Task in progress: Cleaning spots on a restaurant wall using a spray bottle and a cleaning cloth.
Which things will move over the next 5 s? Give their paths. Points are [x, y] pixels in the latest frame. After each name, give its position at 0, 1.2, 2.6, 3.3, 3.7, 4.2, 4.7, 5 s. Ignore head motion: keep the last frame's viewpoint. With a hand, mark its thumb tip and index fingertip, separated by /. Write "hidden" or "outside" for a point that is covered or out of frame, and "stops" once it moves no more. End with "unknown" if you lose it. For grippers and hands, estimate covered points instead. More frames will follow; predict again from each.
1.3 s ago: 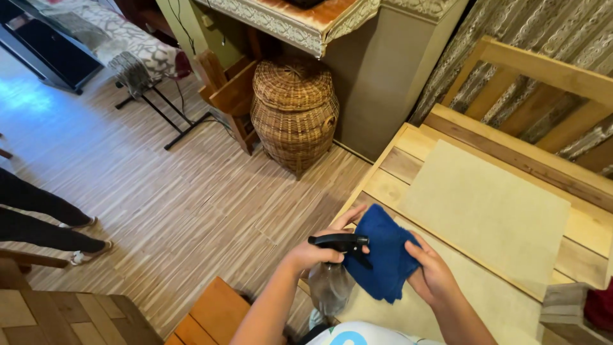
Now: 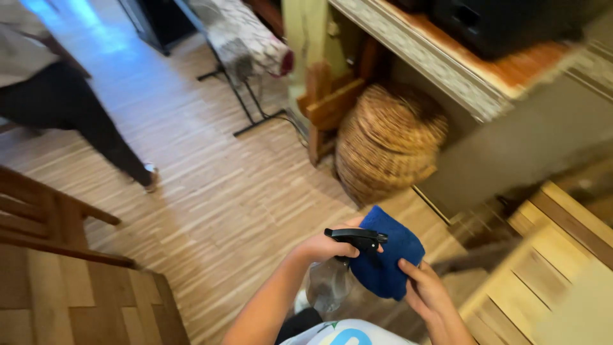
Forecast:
clear spray bottle with black trigger: [334, 271] [191, 190] outside outside outside outside outside outside
blue cleaning cloth: [389, 254] [195, 148] outside outside outside outside outside outside
wicker basket of cutlery with checkered liner: hidden outside outside outside outside outside outside [13, 319]
left hand: [353, 258]/[376, 251] [189, 179]/[170, 159] outside outside outside outside outside outside
right hand: [401, 261]/[390, 248] [193, 136]/[188, 144] outside outside outside outside outside outside/[3, 210]

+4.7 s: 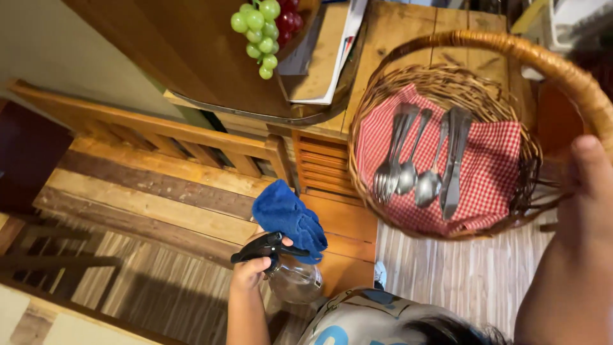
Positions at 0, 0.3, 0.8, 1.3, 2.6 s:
clear spray bottle with black trigger: [286, 271] [280, 279] [266, 274] [271, 273] [257, 273]
blue cleaning cloth: [289, 219] [281, 224] [273, 220] [287, 224] [267, 225]
wicker basket of cutlery with checkered liner: [443, 153] [452, 189] [460, 234] [396, 246] [334, 228]
left hand: [265, 263]/[280, 238] [253, 267]/[269, 242] [241, 263]/[261, 242] [255, 264]/[273, 241] [244, 267]/[265, 248]
right hand: [585, 147]/[582, 141] [610, 210]/[603, 241] outside/[608, 327] [459, 269]/[467, 272] [345, 227]/[352, 225]

